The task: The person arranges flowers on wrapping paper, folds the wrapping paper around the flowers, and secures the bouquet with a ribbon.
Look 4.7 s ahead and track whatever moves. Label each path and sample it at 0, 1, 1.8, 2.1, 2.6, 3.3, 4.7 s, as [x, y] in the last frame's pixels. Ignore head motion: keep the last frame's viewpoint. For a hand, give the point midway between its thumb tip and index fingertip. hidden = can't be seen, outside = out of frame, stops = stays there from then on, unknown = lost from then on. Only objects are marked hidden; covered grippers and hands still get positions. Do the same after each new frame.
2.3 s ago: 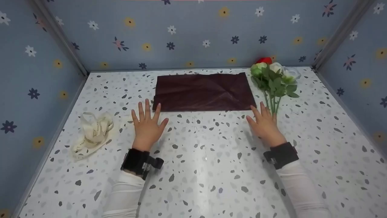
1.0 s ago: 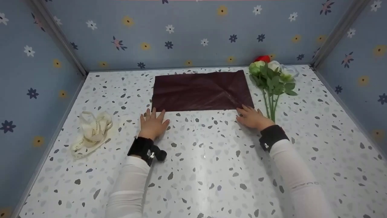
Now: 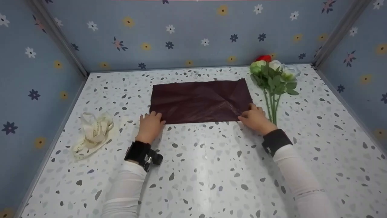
dark red wrapping paper: [201, 102] [202, 102] [202, 103] [203, 103] [202, 97] [203, 98] [202, 116]
left hand: [159, 116] [156, 117] [151, 109] [151, 108] [149, 104] [140, 102] [152, 120]
right hand: [236, 114] [239, 115] [247, 103] [251, 103] [248, 104] [260, 96] [248, 111]

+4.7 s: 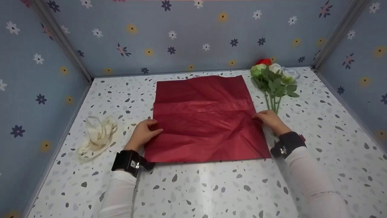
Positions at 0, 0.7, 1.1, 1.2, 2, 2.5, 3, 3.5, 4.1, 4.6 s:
dark red wrapping paper: [204, 118] [205, 117] [205, 116] [205, 116] [205, 114] [206, 111] [208, 110] [203, 108] [202, 107] [204, 109]
left hand: [155, 123] [158, 126] [158, 124] [159, 124] [192, 143] [195, 143] [189, 139] [176, 131] [178, 130] [183, 132]
right hand: [249, 113] [245, 120] [240, 119] [240, 119] [238, 120] [237, 121] [233, 122] [230, 122] [229, 124] [227, 125]

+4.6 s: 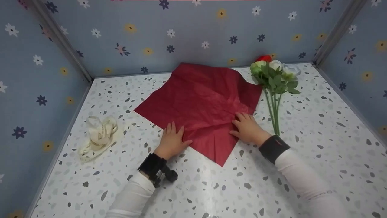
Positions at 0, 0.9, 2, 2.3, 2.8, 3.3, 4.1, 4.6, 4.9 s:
right hand: [227, 123] [227, 122] [223, 124] [223, 122] [250, 109] [269, 115] [273, 124] [275, 118] [275, 112]

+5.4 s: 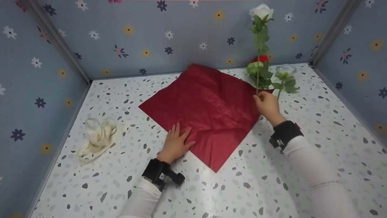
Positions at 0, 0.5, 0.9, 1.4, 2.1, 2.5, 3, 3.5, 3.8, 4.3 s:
white rose: [259, 51] [211, 71] [206, 85] [205, 91] stops
right hand: [251, 95] [214, 103] [209, 111] [209, 117] [207, 120] [209, 120] [225, 107] [253, 106] [263, 110] [270, 116]

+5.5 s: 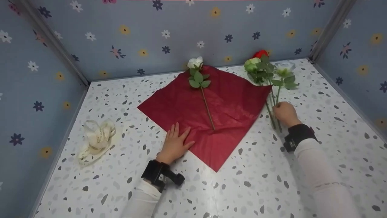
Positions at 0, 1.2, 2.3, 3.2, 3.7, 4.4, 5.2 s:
red rose: [268, 81] [241, 56] [212, 84] [212, 89] [215, 90] stops
right hand: [270, 107] [237, 96] [214, 117] [210, 119] [212, 120] [221, 111] [264, 101]

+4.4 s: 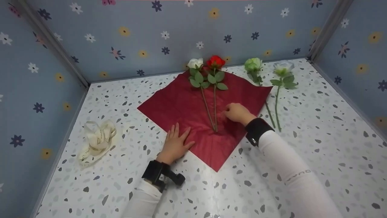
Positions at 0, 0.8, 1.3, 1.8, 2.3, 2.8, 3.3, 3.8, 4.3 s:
light green rose: [261, 85] [261, 85] [261, 85] [261, 85] [262, 85] [264, 84] [260, 61] [227, 65] [215, 81]
right hand: [221, 111] [264, 101] [267, 116] [269, 122] [269, 120] [266, 112] [255, 98] [228, 102] [219, 110]

